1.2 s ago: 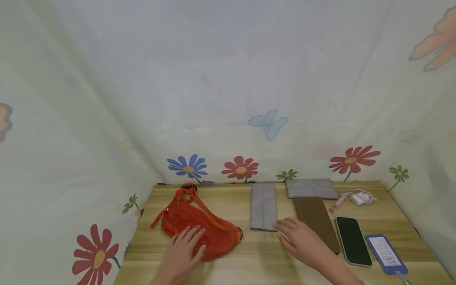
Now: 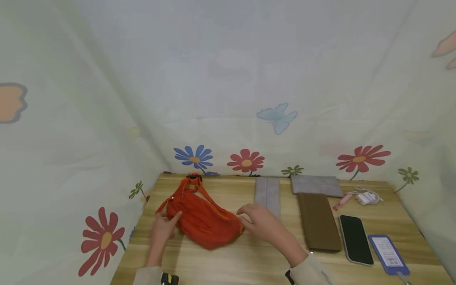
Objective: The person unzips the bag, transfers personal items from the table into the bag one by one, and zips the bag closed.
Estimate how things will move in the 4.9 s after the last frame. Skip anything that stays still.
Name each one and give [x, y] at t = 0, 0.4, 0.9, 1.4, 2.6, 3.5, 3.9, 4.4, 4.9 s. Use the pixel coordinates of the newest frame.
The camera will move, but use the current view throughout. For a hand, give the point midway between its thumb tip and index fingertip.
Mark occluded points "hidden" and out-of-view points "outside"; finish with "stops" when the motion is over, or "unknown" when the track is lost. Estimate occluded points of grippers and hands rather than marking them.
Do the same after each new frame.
orange zippered waist bag: [204, 221] [205, 219] [204, 226] [205, 230] [203, 229] [204, 228] stops
left hand: [171, 211] [173, 213] [175, 212] [181, 211] [196, 197] [195, 196] [196, 195] stops
right hand: [234, 215] [226, 207] [221, 202] [208, 195] [209, 198] [209, 197] [215, 203] [222, 218] [222, 222]

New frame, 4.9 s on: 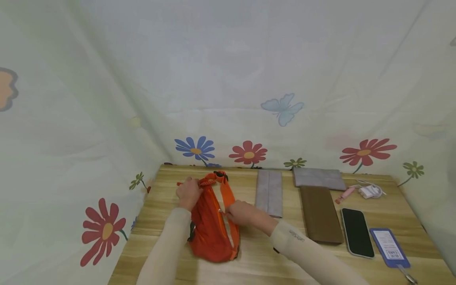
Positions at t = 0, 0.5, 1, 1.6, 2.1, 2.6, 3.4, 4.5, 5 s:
left hand: [198, 185] [198, 185] [198, 185] [198, 186] [199, 185] [198, 183] [204, 204] [199, 207] [198, 208]
right hand: [224, 215] [228, 220] [234, 232] [237, 237] [243, 216] [251, 208] [264, 203] [262, 202] [266, 199]

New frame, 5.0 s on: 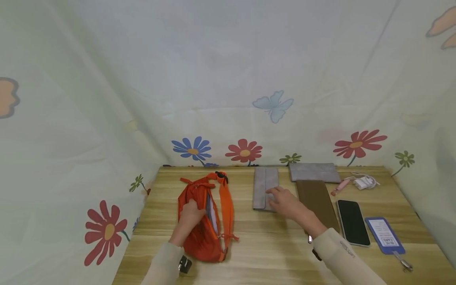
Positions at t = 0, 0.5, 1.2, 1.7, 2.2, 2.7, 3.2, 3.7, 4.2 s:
gray flap pouch: [266, 188] [266, 188] [266, 188] [266, 188] [265, 188] [262, 191] [248, 205] [233, 215] [228, 216]
right hand: [262, 195] [264, 186] [268, 185] [267, 187] [265, 184] [259, 187] [244, 198] [230, 206] [222, 207]

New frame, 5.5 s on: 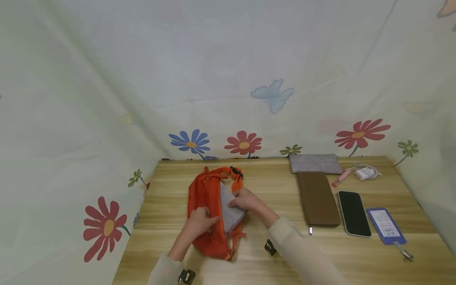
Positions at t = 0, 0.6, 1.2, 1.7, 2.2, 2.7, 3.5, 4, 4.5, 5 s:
orange zippered waist bag: [210, 212] [208, 214] [208, 211] [207, 210] [207, 208] [206, 211] [205, 208] [203, 210] [199, 206] [200, 207]
gray flap pouch: [227, 207] [224, 209] [224, 208] [223, 208] [222, 207] [218, 209] hidden hidden [209, 205] hidden
left hand: [211, 217] [206, 216] [208, 227] [209, 220] [211, 219] [205, 206] [208, 207] [205, 221] [199, 215] [201, 219]
right hand: [226, 203] [225, 211] [222, 210] [220, 212] [217, 212] [213, 216] [212, 213] [210, 213] [206, 216] [205, 218]

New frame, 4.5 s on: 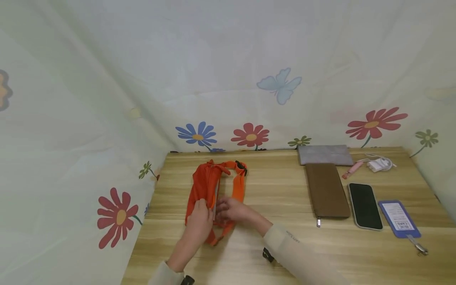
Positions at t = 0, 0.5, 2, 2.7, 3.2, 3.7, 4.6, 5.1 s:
blue ID badge holder: [399, 219] [399, 219] [399, 219] [399, 219] [399, 219] [399, 219] [392, 205] [388, 196]
left hand: [206, 207] [208, 211] [213, 195] [213, 188] stops
right hand: [213, 208] [213, 210] [255, 190] [359, 186] unknown

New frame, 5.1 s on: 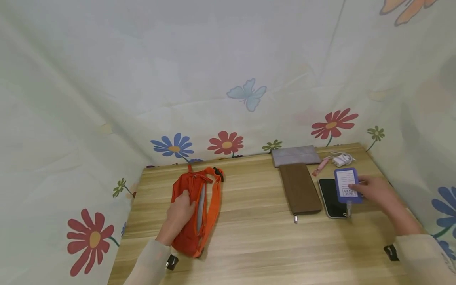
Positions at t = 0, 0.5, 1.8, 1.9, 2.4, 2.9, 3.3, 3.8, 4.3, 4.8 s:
blue ID badge holder: [348, 185] [314, 177] [267, 177] [266, 175] [264, 179] [260, 178] [253, 183] [248, 190] [243, 194] [226, 201]
right hand: [346, 181] [311, 174] [266, 174] [266, 174] [264, 177] [264, 174] [255, 179] [240, 184] [234, 187] [223, 192]

